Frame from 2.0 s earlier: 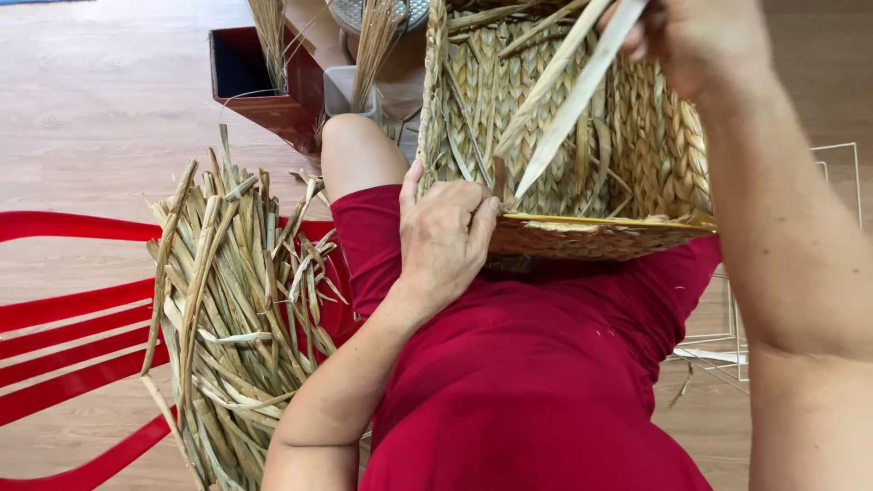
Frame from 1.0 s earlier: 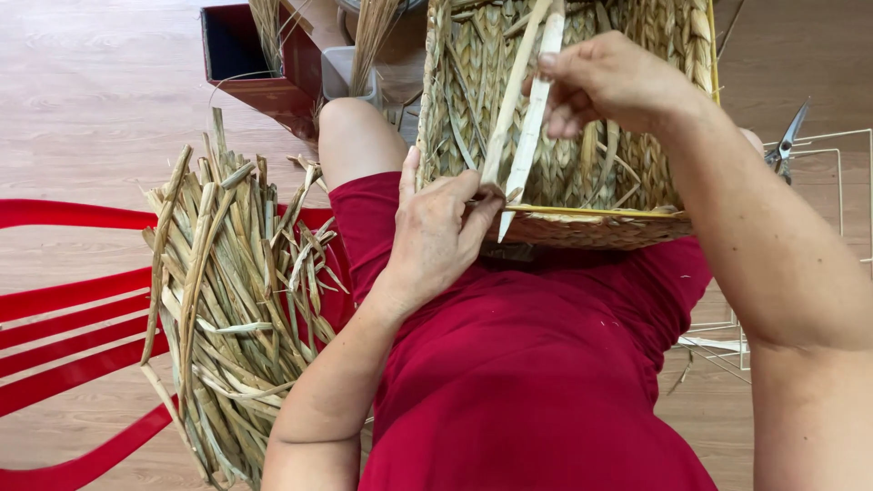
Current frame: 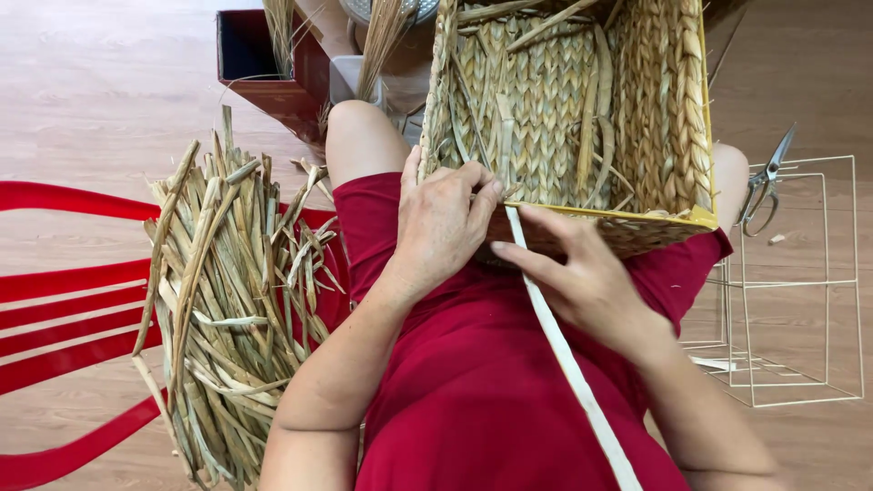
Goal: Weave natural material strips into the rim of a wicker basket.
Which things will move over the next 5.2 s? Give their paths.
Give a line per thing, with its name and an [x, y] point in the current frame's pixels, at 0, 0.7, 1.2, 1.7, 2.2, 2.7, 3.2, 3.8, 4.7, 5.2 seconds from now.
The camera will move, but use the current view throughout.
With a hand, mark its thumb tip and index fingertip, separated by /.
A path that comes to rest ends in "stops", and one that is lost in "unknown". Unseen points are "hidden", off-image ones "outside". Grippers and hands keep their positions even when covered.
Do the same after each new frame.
long pale dried weaving strip: [573, 368] [554, 342] [584, 178] [597, 103] [572, 95] [559, 94] [524, 120] [588, 355] [596, 330] hidden
left hand: [496, 184]/[488, 188] [501, 191]/[520, 183] [523, 211]/[518, 202] [502, 196]/[496, 198] [504, 202]/[497, 189] [493, 205]/[497, 180] [496, 184]/[487, 184] [498, 182]/[487, 185] [498, 193]/[516, 185] [511, 195]/[501, 197]
right hand: [527, 270]/[502, 248] outside unknown

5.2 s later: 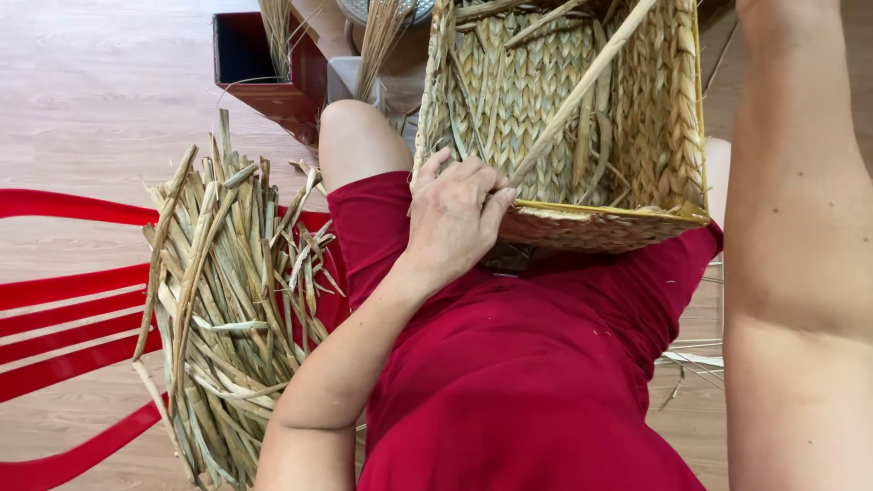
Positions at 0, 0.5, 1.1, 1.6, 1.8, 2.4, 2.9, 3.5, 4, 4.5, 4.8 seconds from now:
long pale dried weaving strip: hidden hidden [547, 88] [543, 87] [537, 87] [512, 132] [616, 344] [617, 242] [597, 91] [607, 97] [573, 85]
left hand: [510, 190]/[500, 193] [506, 181]/[501, 178] [504, 182]/[496, 175] [503, 182]/[495, 176] [504, 181]/[495, 175] [500, 179]/[492, 180] [500, 182]/[491, 185] [500, 198]/[507, 187] [521, 185]/[503, 185] [520, 187]/[508, 182] [498, 199]/[513, 183]

